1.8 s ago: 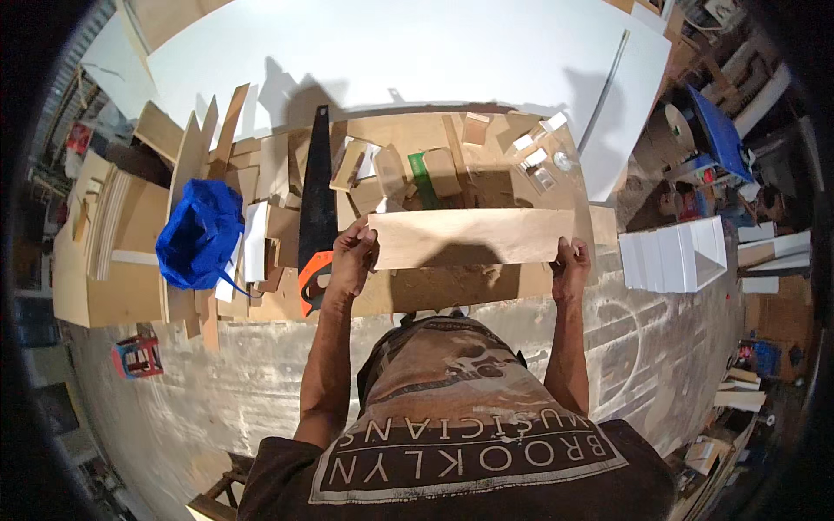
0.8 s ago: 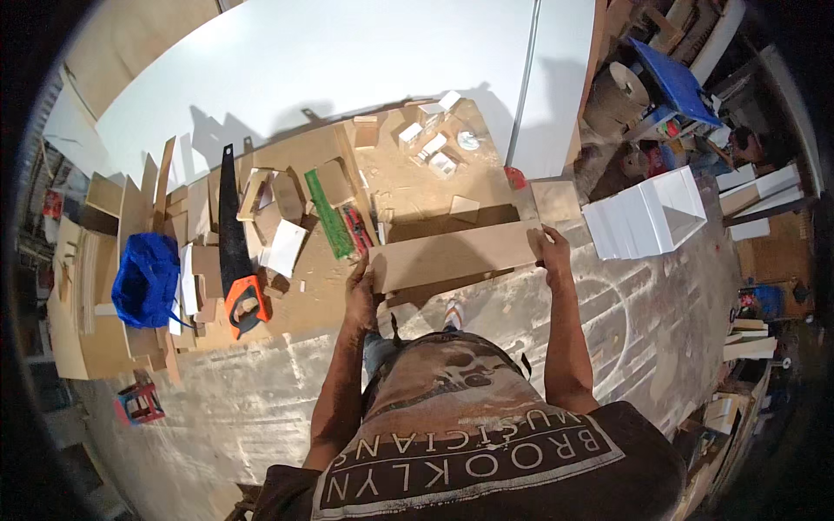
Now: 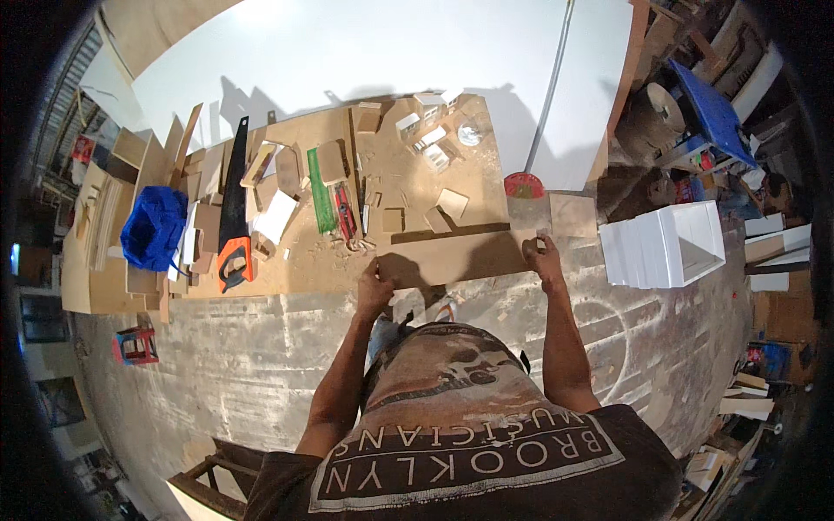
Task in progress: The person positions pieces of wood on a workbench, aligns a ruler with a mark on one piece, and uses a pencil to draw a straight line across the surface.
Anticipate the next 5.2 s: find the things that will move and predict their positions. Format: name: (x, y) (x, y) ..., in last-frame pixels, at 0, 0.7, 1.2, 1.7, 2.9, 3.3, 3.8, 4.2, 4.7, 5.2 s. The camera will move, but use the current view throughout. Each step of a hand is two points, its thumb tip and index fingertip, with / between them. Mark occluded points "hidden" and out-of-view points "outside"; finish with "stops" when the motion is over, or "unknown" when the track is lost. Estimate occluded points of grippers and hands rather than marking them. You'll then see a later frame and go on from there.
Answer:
wide wooden board: (456, 259) (479, 271) (536, 247) (504, 262) (429, 249) (451, 249) (439, 232) (443, 236) (451, 242) (445, 238)
long narrow wood strip: (351, 164) (351, 164) (351, 164) (351, 164) (321, 174) (325, 168) stops
red utility knife: (344, 210) (344, 210) (344, 210) (344, 210) (295, 208) (300, 203) stops
thick wood block: (332, 160) (332, 160) (332, 160) (332, 160) (312, 164) stops
rectangular wood offcut: (439, 221) (439, 221) (434, 218) (382, 223) hidden (321, 244) stops
small square wood offcut: (452, 204) (452, 204) (450, 199) (399, 206) hidden (326, 213) stops
left hand: (394, 277)/(383, 258) (428, 282)/(413, 262) (471, 239)/(472, 202) (414, 240)/(422, 207) (353, 228)/(344, 203) (375, 235)/(373, 224) (334, 241)/(331, 239) (278, 237)/(265, 221) (275, 238)/(261, 220) (306, 255)/(298, 254)
right hand: (524, 247)/(532, 232) (555, 257)/(558, 253) (593, 289)/(589, 287) (538, 331)/(542, 314) (465, 317)/(467, 287) (523, 263)/(524, 257) (518, 216)/(522, 207) (519, 242)/(532, 231) (516, 255)/(533, 245) (507, 233)/(523, 214)

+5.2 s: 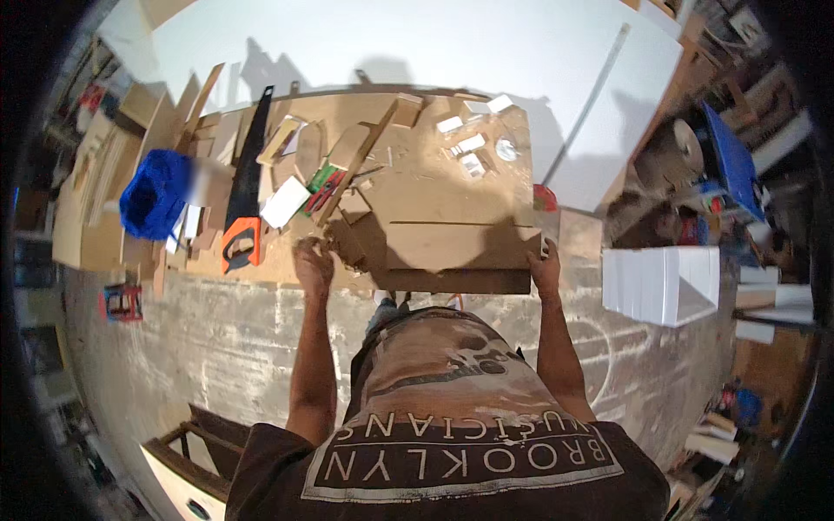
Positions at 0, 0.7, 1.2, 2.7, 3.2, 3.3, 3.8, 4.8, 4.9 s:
green plastic ruler: (322, 180) (322, 180) (334, 165) (287, 248) (310, 253) (318, 245) (456, 275) (448, 242) (443, 236)
pencil: (369, 172) (369, 172) (369, 172) (369, 172) (402, 185) (426, 179) (469, 305) (488, 240) (480, 231)
left hand: (323, 243)/(315, 241) (342, 184)/(325, 183) (323, 179)/(318, 173) (285, 266)/(283, 258) (305, 269)/(305, 263) (316, 262)/(313, 253) (456, 293)/(453, 288) (406, 248)/(395, 228) (403, 248)/(392, 229)
right hand: (528, 254)/(546, 238) (538, 258)/(550, 247) (534, 261)/(548, 251) (399, 184)/(390, 170) (423, 189)/(421, 178) (441, 194)/(443, 185) (466, 304)/(462, 299) (492, 250)/(484, 237) (489, 242)/(481, 227)

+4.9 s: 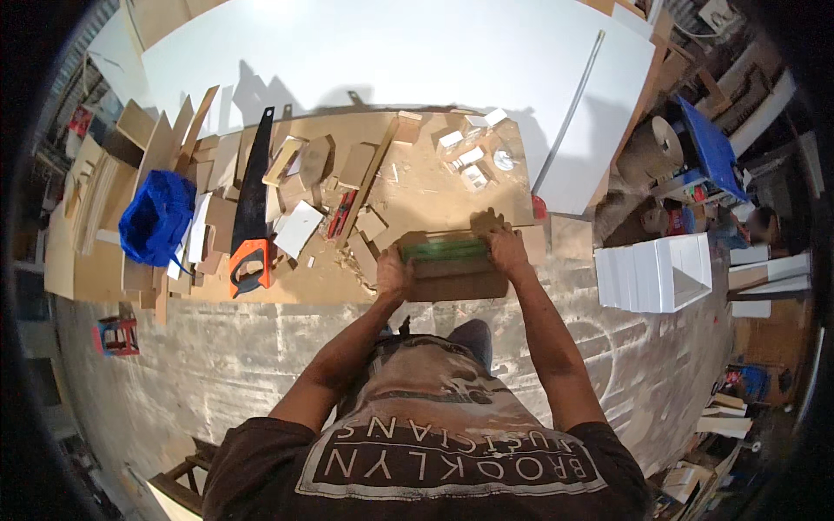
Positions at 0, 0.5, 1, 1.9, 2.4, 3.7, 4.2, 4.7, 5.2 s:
pencil: (486, 238) (506, 249) (503, 255) (507, 261) stops
left hand: (412, 261)/(400, 244) (402, 257)/(394, 252) (402, 259)/(391, 253) (403, 259)/(390, 254) (406, 259)/(391, 253) outside (466, 414)/(474, 428) (412, 257)/(399, 250) (409, 259)/(396, 251)
right hand: (494, 248)/(485, 235) (497, 250)/(494, 228) (491, 256)/(493, 233) (493, 262)/(496, 238) stops

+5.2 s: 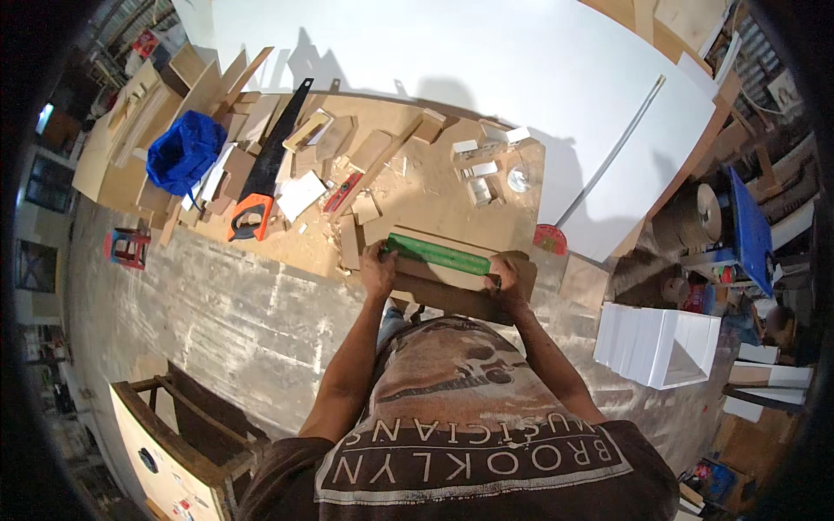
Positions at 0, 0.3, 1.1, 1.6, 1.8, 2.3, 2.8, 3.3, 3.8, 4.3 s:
left hand: (395, 253)/(385, 242) (397, 252)/(387, 241) (397, 252)/(386, 245) (397, 253)/(384, 245) (398, 254)/(384, 240) (398, 252)/(383, 246) (399, 254)/(382, 246) (401, 254)/(382, 242) (413, 258)/(381, 242) (414, 257)/(380, 239)

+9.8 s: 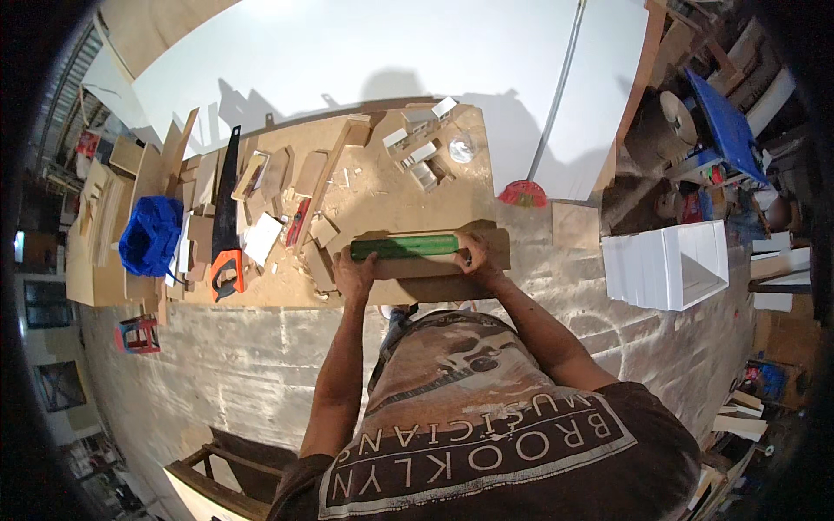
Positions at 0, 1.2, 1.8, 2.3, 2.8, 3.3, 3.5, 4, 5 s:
pencil: (464, 257) hidden hidden (471, 248) (468, 252) (469, 258) (469, 258) (468, 257) (409, 218)
right hand: (457, 256)/(456, 231) (462, 251)/(466, 232) (460, 250)/(464, 230) (467, 248)/(462, 226) (460, 250)/(459, 228) (458, 256)/(460, 234) (456, 257)/(459, 236) (460, 256)/(460, 235) (393, 227)/(394, 228)

